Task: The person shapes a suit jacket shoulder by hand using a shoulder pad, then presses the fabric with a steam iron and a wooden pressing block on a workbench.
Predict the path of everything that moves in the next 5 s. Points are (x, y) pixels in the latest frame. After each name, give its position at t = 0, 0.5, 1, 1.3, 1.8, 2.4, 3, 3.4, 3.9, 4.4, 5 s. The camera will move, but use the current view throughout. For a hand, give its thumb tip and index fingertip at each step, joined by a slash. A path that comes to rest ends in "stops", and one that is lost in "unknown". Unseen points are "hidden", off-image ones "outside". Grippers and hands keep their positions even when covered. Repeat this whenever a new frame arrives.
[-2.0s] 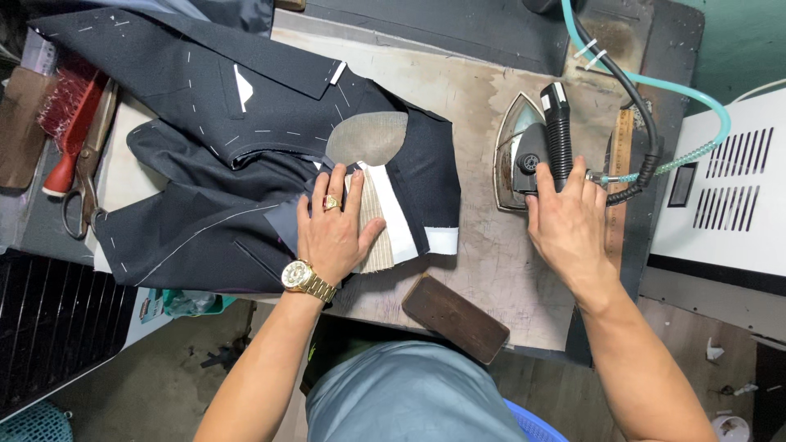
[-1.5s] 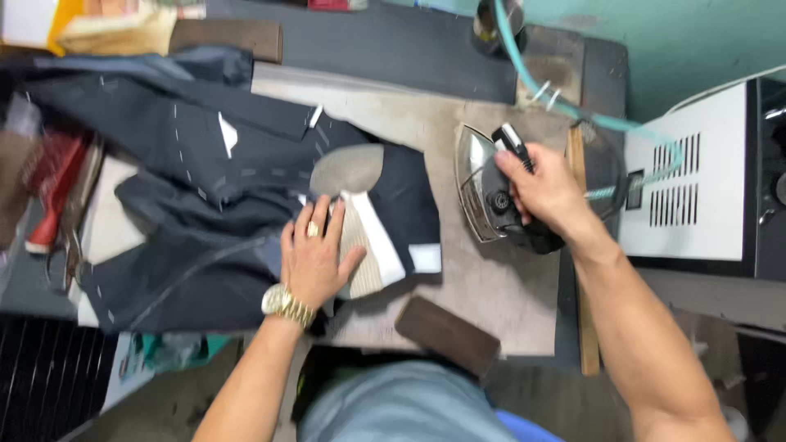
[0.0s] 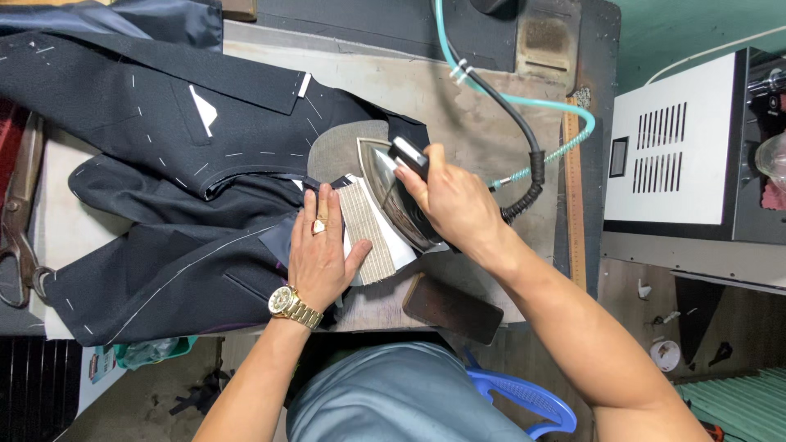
steam iron with black handle: (400, 194) (397, 185) (395, 190) (393, 182) (393, 181) (403, 194) (424, 183) (518, 186) (545, 185) stops
dark wooden pressing block: (452, 309) (452, 309) (452, 309) (452, 309) (452, 309) (452, 309) (452, 309) (452, 309) (450, 293) (381, 158) (389, 172)
right hand: (403, 173)/(427, 166) (396, 166)/(421, 163) (401, 176)/(425, 168) (396, 167)/(422, 158) (394, 156)/(421, 150) (406, 181)/(432, 172) (426, 175)/(446, 162) (516, 170)/(530, 155) (442, 311)/(454, 286) (359, 181)/(374, 158) (369, 194)/(383, 172)

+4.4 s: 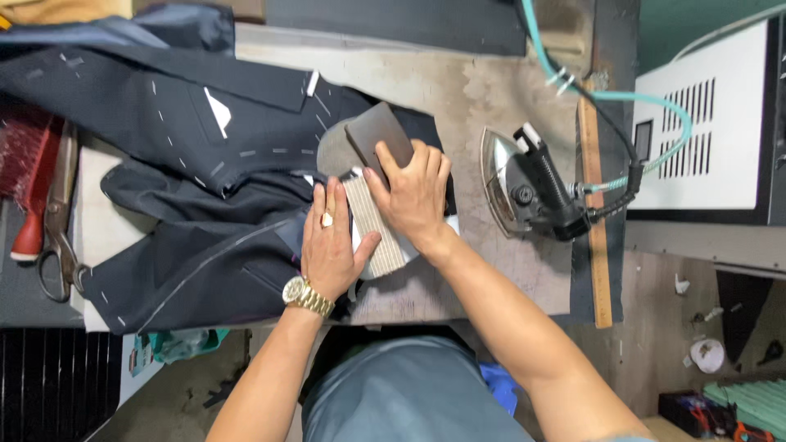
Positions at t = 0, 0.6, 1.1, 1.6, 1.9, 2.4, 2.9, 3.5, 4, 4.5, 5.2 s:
dark wooden pressing block: (388, 152) (397, 166) (397, 169) (408, 187) (408, 187) (401, 175) (396, 171) (435, 152) (404, 183) (440, 233) (517, 277)
dark navy suit jacket: (242, 182) (239, 179) (242, 183) (255, 185) (255, 187) (250, 185) (246, 182) (256, 179) (252, 172) (254, 177) (268, 178)
left hand: (378, 235)/(341, 188) (379, 235)/(341, 188) (379, 237)/(342, 190) (378, 235)/(343, 188) (378, 236)/(343, 188) (378, 236)/(342, 188) (379, 237)/(342, 190) (380, 237)/(343, 189) (379, 234)/(342, 187) (378, 235)/(340, 187) (318, 182)/(311, 188)
right hand: (366, 175)/(380, 152) (375, 188)/(388, 165) (386, 199)/(402, 166) (541, 232)/(541, 217) (537, 207)/(537, 193) (401, 210)/(414, 180) (380, 200)/(393, 173) (421, 180)/(435, 156) (393, 208)/(402, 187) (436, 258)/(440, 237) (403, 271)/(398, 261)

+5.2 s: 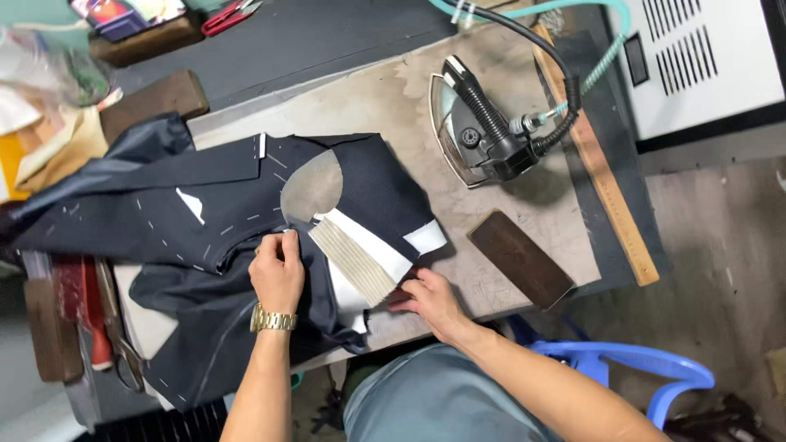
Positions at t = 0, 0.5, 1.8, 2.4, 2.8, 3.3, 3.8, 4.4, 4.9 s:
steam iron with black handle: (476, 125) (476, 125) (476, 125) (476, 125) (476, 125) (454, 138) (311, 228) (352, 231) (408, 186)
dark navy suit jacket: (246, 246) (236, 236) (226, 237) (201, 229) (211, 236) (199, 245) (196, 255) (201, 249) (211, 249)
grey shoulder pressing pad: (312, 187) (306, 173) (272, 211) stops
left hand: (291, 233)/(289, 240) (273, 206)/(260, 238) (298, 151)/(292, 172) (290, 185)/(285, 158) (319, 273)/(300, 228) (312, 286)/(265, 244) (319, 294)/(262, 251) stops
right hand: (403, 286)/(399, 277) (364, 273)/(362, 264) (376, 280)/(370, 271) (355, 262)/(356, 239) (453, 170)/(466, 145) (426, 117)/(440, 103) (280, 225)/(314, 202) (326, 245)/(344, 217) (371, 164)/(405, 157)

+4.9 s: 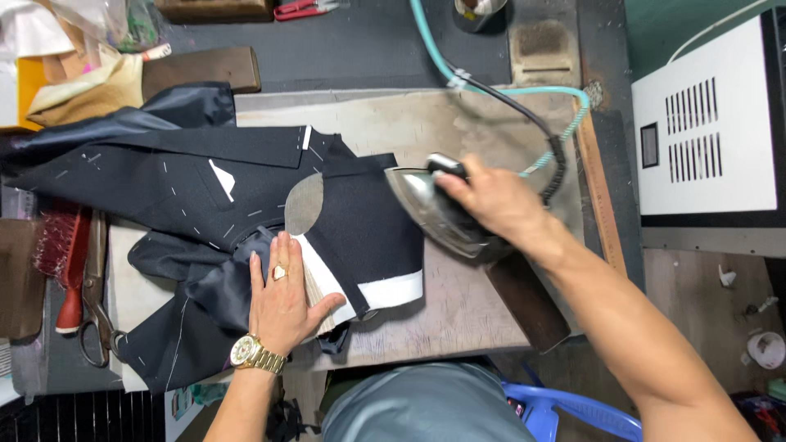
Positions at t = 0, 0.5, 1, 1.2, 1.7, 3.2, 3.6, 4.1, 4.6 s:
steam iron with black handle: (445, 210) (528, 180) stops
dark wooden pressing block: (528, 302) (528, 302) (375, 239) (346, 206) (500, 283) (505, 312) stops
dark navy suit jacket: (246, 228) (248, 228) (233, 226) (236, 230) (243, 227) (233, 227) (235, 239) (236, 225) (229, 233)
grey shoulder pressing pad: (303, 204) (303, 204) (303, 204) (303, 204) (303, 204) (256, 259) (253, 218) (266, 222) hidden
left hand: (346, 299)/(295, 241) (345, 299)/(296, 242) (342, 300)/(293, 243) (341, 299)/(292, 242) (294, 235)/(287, 214) (279, 181)/(299, 205) (182, 179)/(202, 184) (229, 325)/(233, 297) (214, 238)/(208, 266)
right hand: (437, 184)/(464, 184) (514, 238)/(517, 218) (368, 272)/(377, 249) (331, 226)/(343, 202) (477, 291)/(488, 278) (382, 344)/(356, 335) (385, 334)/(372, 303) (356, 318)/(341, 329) (355, 315)/(341, 333)

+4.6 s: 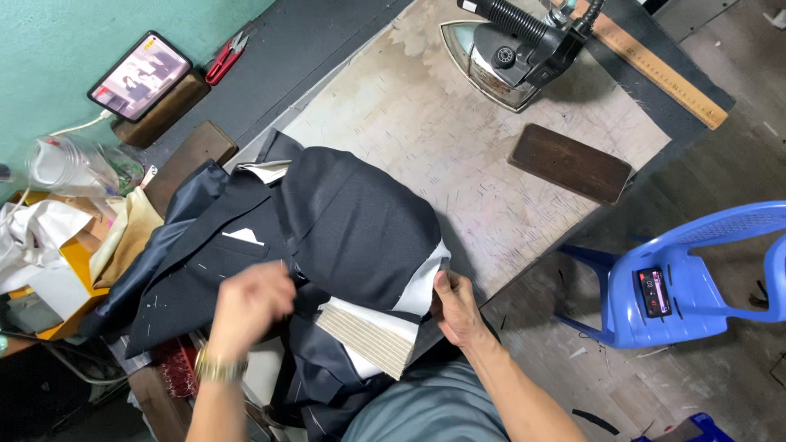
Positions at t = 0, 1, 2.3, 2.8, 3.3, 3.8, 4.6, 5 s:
steam iron with black handle: (508, 49) (508, 49) (490, 63) (356, 241) (439, 151) (493, 27) stops
dark wooden pressing block: (570, 163) (570, 163) (570, 163) (570, 163) (570, 163) (570, 163) (323, 272) (464, 168)
dark navy suit jacket: (289, 264) (282, 268) (278, 288) (274, 285) (284, 285) (277, 285) (261, 290) (279, 286)
left hand: (280, 275)/(292, 303) (303, 272)/(307, 276) (427, 280)/(417, 260) (432, 291)/(418, 271) (439, 287)/(421, 268) (438, 295)/(425, 274) (388, 348)/(386, 333) (420, 329)/(415, 316)
right hand: (437, 267)/(437, 291) (404, 281)/(408, 263) (447, 48)/(460, 39) (344, 265)/(350, 224) (415, 137)/(432, 115) (506, 66)/(498, 44) (352, 280)/(340, 261) (471, 181)/(464, 158)

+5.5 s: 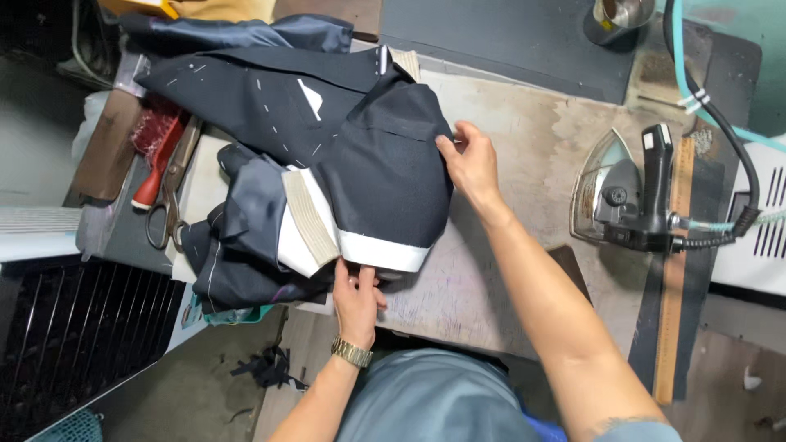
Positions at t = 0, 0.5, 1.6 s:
left hand: (366, 267)/(350, 259) (364, 259)/(358, 256) (326, 166)/(334, 165)
right hand: (443, 143)/(451, 136) (449, 145)/(460, 135) (454, 252)/(454, 248)

